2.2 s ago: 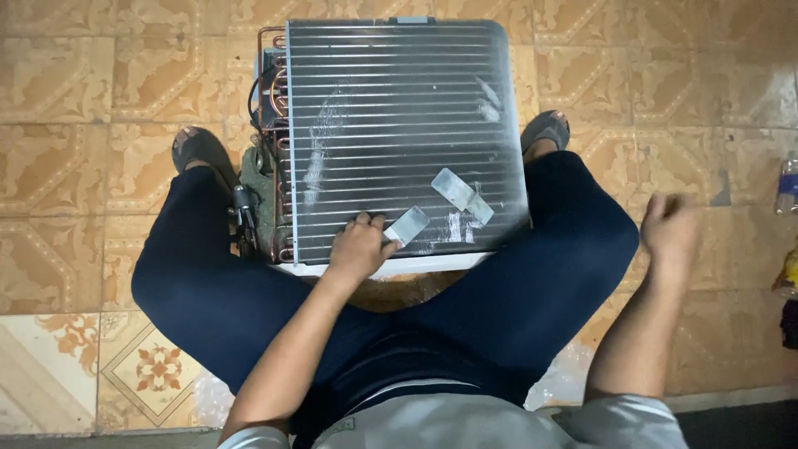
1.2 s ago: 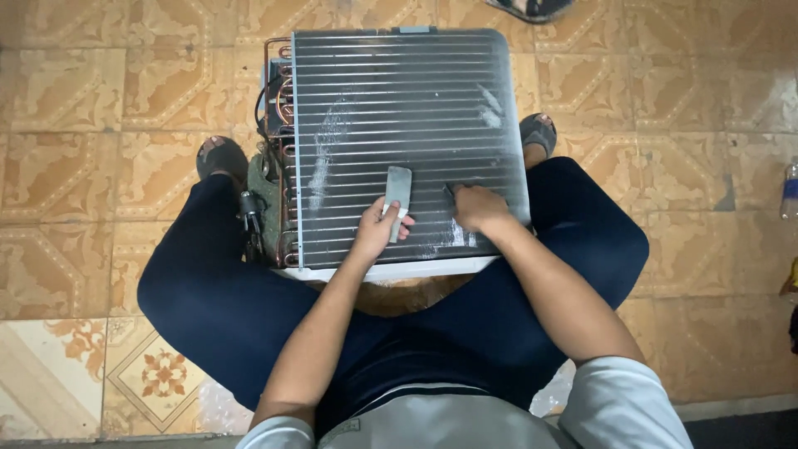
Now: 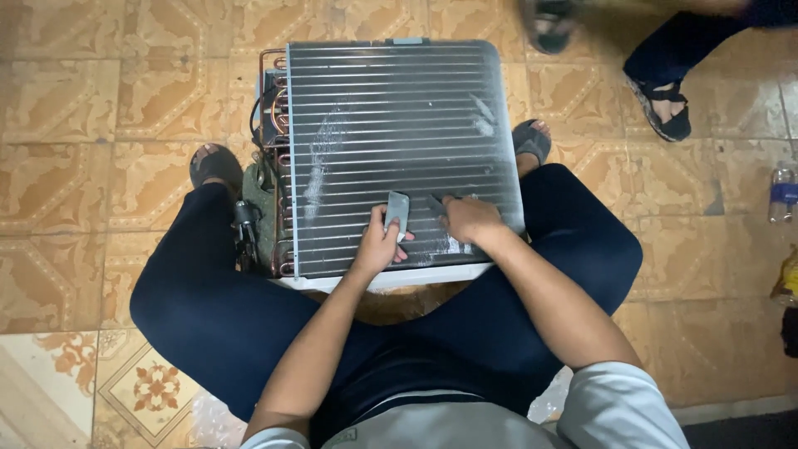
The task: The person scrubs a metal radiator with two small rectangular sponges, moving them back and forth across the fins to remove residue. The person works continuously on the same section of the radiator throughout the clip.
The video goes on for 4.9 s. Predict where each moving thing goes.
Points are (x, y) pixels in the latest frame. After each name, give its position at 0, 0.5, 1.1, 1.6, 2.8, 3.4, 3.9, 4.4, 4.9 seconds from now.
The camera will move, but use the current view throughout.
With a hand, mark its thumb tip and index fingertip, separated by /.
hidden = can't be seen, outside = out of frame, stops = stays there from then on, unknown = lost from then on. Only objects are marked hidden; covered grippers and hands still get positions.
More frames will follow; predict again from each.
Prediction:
left hand: (394, 220)/(390, 213) (401, 224)/(400, 211) (397, 220)/(392, 207) (403, 223)/(401, 215) (408, 228)/(402, 217) (406, 227)/(402, 216) stops

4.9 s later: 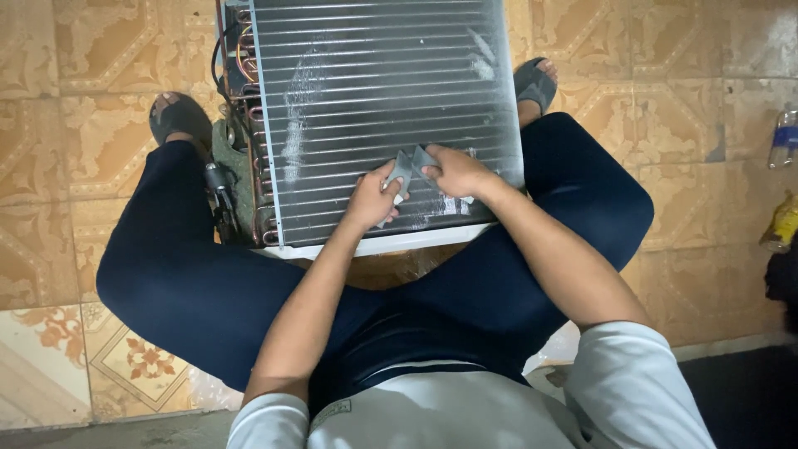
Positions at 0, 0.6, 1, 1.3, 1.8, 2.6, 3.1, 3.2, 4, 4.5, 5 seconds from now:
flat gray rectangular scrubbing piece: (398, 178) (380, 168) (388, 178) (386, 178) (387, 178) (389, 177) (385, 177) (384, 176) (385, 175) (381, 180) (395, 176)
flat gray rectangular scrubbing piece: (425, 161) (439, 153) (433, 161) (433, 163) (435, 153) (434, 153) (435, 157) (431, 157) (445, 162) (437, 159) (423, 164)
left hand: (397, 181)/(397, 164) (381, 168)/(379, 151) (388, 177)/(386, 162) (387, 176)/(383, 163) (386, 177)/(385, 162) (388, 178)/(386, 165) (387, 179)/(382, 166) (385, 178)/(380, 165) (379, 189)/(380, 174) (376, 200)/(373, 173) (389, 188)/(386, 167)
right hand: (428, 170)/(432, 153) (438, 161)/(442, 144) (433, 172)/(440, 154) (434, 181)/(435, 157) (433, 169)/(450, 142) (454, 172)/(444, 153) (449, 165)/(447, 165) (448, 164)/(446, 167) (451, 167)/(459, 169) (444, 166)/(454, 167) (428, 171)/(433, 158)

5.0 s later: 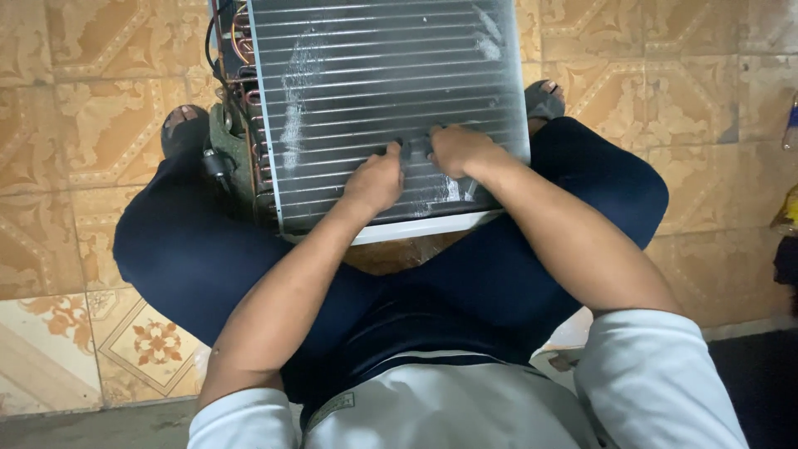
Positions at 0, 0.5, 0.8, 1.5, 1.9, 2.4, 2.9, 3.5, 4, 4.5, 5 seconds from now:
flat gray rectangular scrubbing piece: (401, 162) (403, 164) (402, 164) (390, 176) (383, 182) (383, 182) (383, 182) (388, 178) (393, 171) stops
flat gray rectangular scrubbing piece: (430, 150) (423, 152) (419, 152) (426, 143) (429, 137) (429, 130) (424, 135) (426, 140) (419, 150) (418, 156) (419, 157)
left hand: (395, 174)/(392, 152) (400, 171)/(394, 153) (399, 171)/(394, 155) (409, 164)/(409, 150) (648, 320)/(643, 328) (665, 333)/(676, 337) (624, 364)/(651, 376) (380, 185)/(368, 181) (383, 180)/(380, 167) (391, 184)/(389, 165) (397, 178)/(391, 161)
right hand: (436, 157)/(441, 143) (426, 161)/(432, 145) (426, 160)/(432, 145) (419, 156)/(434, 142) (438, 143)/(444, 139) (438, 143)/(437, 138) (437, 144)/(439, 147) (437, 145)/(438, 151) (433, 158)/(437, 157) (422, 167)/(430, 160) (421, 165)/(429, 153)

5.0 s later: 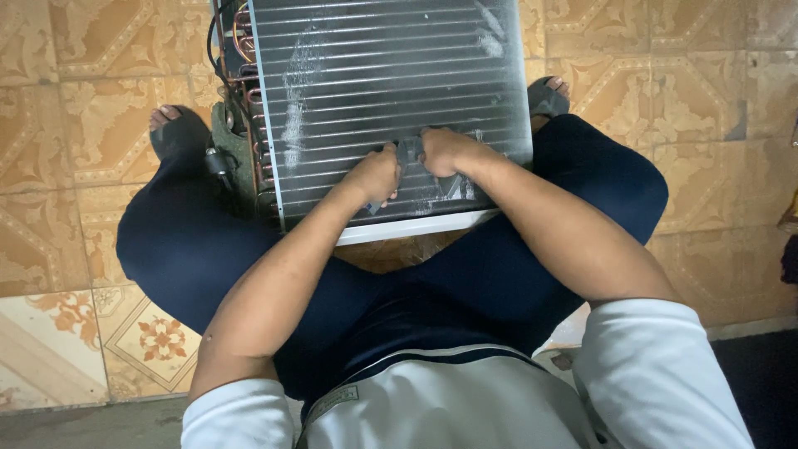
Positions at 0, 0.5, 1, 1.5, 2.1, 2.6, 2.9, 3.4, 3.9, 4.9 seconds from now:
flat gray rectangular scrubbing piece: (395, 170) (391, 174) (388, 176) (400, 178) (403, 181) (402, 181) (404, 182) (401, 185) (389, 172) (400, 178)
flat gray rectangular scrubbing piece: (419, 151) (432, 139) (423, 154) (425, 159) (422, 161) (421, 161) (421, 161) (421, 163) (420, 154) (418, 162)
left hand: (396, 172)/(391, 156) (392, 177)/(387, 160) (391, 181)/(388, 169) (404, 181)/(400, 164) (408, 183)/(404, 168) (410, 183)/(409, 178) (410, 184)/(410, 178) (415, 180)/(416, 181) (395, 172)/(391, 161) (403, 180)/(401, 173)
right hand: (421, 159)/(429, 147) (445, 157)/(447, 152) (443, 167)/(445, 169) (449, 171)/(452, 174) (441, 169)/(446, 173) (440, 168)/(445, 175) stops

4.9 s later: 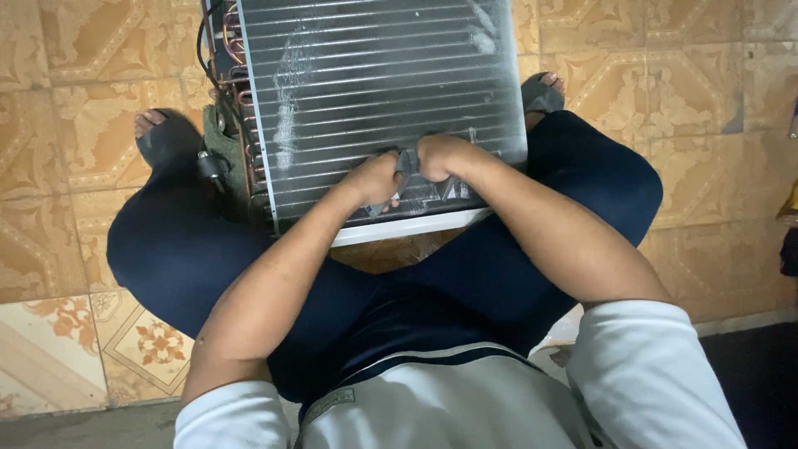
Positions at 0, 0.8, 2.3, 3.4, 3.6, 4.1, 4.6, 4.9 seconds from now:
left hand: (401, 180)/(400, 172) (408, 182)/(406, 177) (401, 183)/(400, 172) (404, 191)/(405, 185) (404, 193)/(404, 186) (405, 190)/(406, 183) (405, 189)/(409, 186) (406, 183)/(407, 180)

